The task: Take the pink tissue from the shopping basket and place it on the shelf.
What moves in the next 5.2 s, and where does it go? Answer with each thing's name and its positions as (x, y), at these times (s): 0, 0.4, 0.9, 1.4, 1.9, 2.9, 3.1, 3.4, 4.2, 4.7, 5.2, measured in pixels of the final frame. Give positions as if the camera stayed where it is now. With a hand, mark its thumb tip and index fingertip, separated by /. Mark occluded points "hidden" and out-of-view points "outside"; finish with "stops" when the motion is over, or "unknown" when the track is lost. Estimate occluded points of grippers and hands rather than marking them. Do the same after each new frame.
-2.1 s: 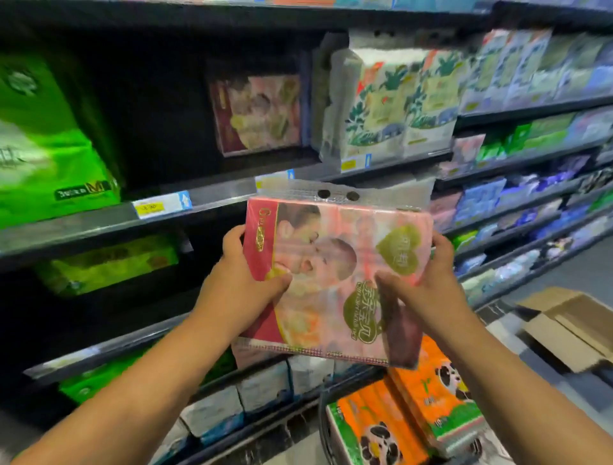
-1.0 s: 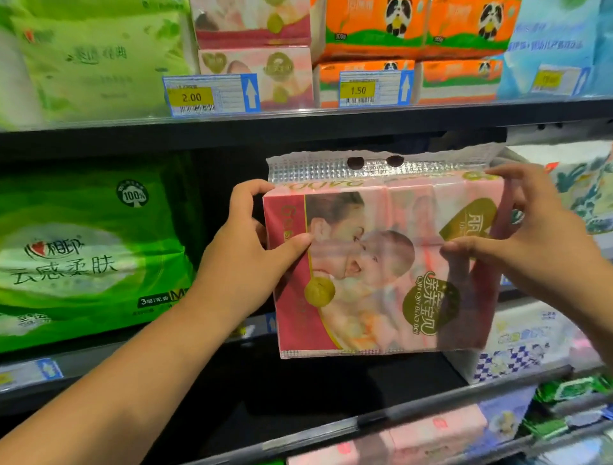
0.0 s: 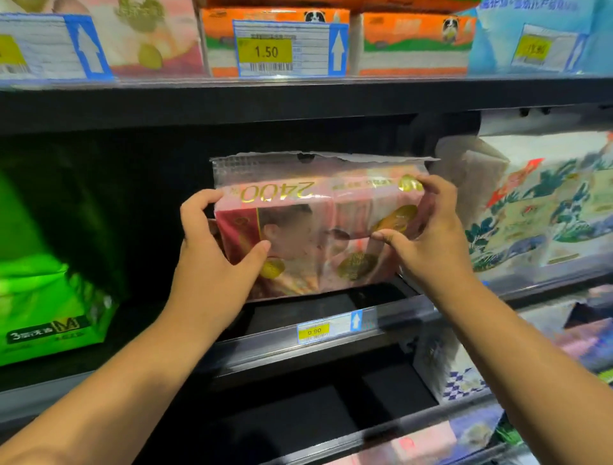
pink tissue pack: (321, 235) (321, 230) (315, 224) (322, 210) (325, 207) (322, 211) stops
left hand: (269, 245)/(229, 192) (286, 244)/(251, 209) (279, 268)/(254, 245) (290, 251)/(258, 213) (289, 250)/(258, 202) (314, 314)/(305, 254) (351, 396)/(351, 327) outside unknown
right hand: (375, 232)/(415, 175) (368, 224)/(394, 181) (365, 269)/(357, 222) (360, 254)/(358, 234) (355, 262)/(359, 247) (358, 325)/(371, 269) (389, 405)/(411, 335) outside unknown

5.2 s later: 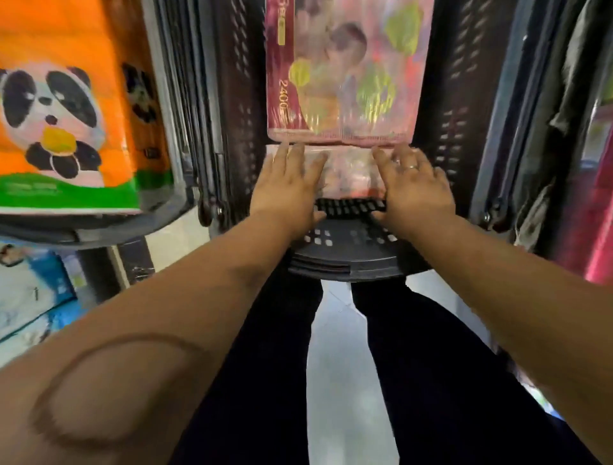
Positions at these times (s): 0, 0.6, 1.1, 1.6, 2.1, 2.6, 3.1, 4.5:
pink tissue pack: (345, 173) (345, 169) (360, 162) hidden hidden hidden hidden hidden
left hand: (324, 206)/(319, 141) (292, 183)/(329, 126) (285, 202)/(288, 63) unknown
right hand: (372, 208)/(380, 136) (392, 192)/(383, 135) (433, 215)/(452, 104) unknown

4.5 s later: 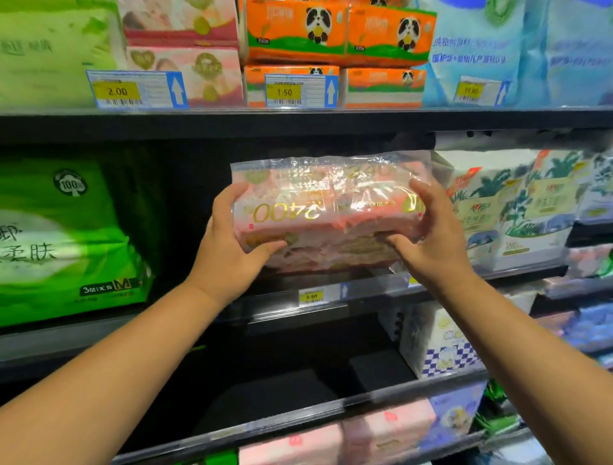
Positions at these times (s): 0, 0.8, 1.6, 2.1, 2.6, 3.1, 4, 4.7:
pink tissue pack: (330, 219) (334, 224) (335, 219) (329, 231) stops
left hand: (283, 244)/(251, 182) (307, 223)/(271, 211) (306, 241)/(274, 212) (327, 336)/(326, 278) outside outside outside outside
right hand: (384, 236)/(406, 184) (346, 248)/(367, 193) (348, 246)/(363, 204) (355, 322)/(373, 284) outside outside outside outside

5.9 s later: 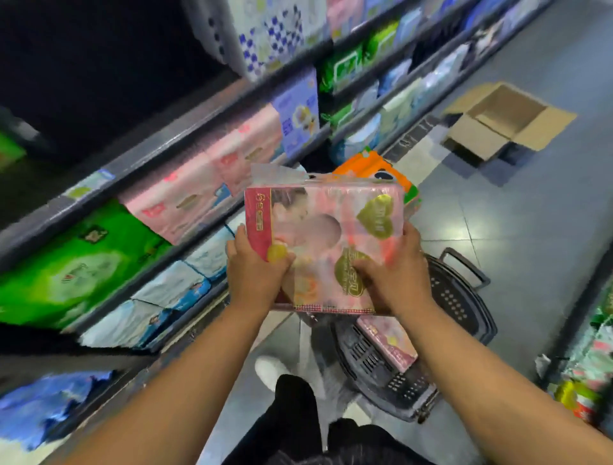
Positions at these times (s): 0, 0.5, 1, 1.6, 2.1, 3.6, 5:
pink tissue pack: (324, 247) (91, 154) outside outside outside outside outside
left hand: (291, 251)/(248, 222) (30, 175)/outside outside unknown
right hand: (355, 261)/(395, 223) (140, 154)/(192, 85) outside outside outside outside outside

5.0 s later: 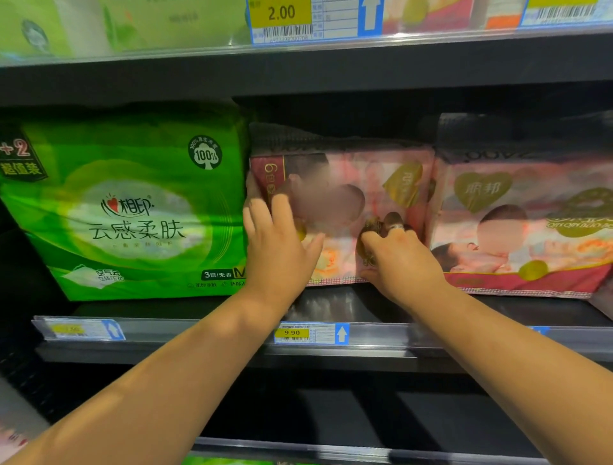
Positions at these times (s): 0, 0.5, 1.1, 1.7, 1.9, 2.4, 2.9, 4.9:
left hand: (319, 242)/(285, 212) (327, 225)/(292, 214) (307, 227)/(277, 213) (313, 252)/(294, 222) (312, 233)/(298, 209) (324, 266)/(307, 194) (324, 262)/(313, 187) unknown
right hand: (371, 262)/(369, 242) (363, 259)/(371, 241) (344, 213)/(366, 212) (355, 212)/(366, 210) (345, 203)/(367, 176) (353, 254)/(352, 219) (356, 251)/(338, 183) unknown

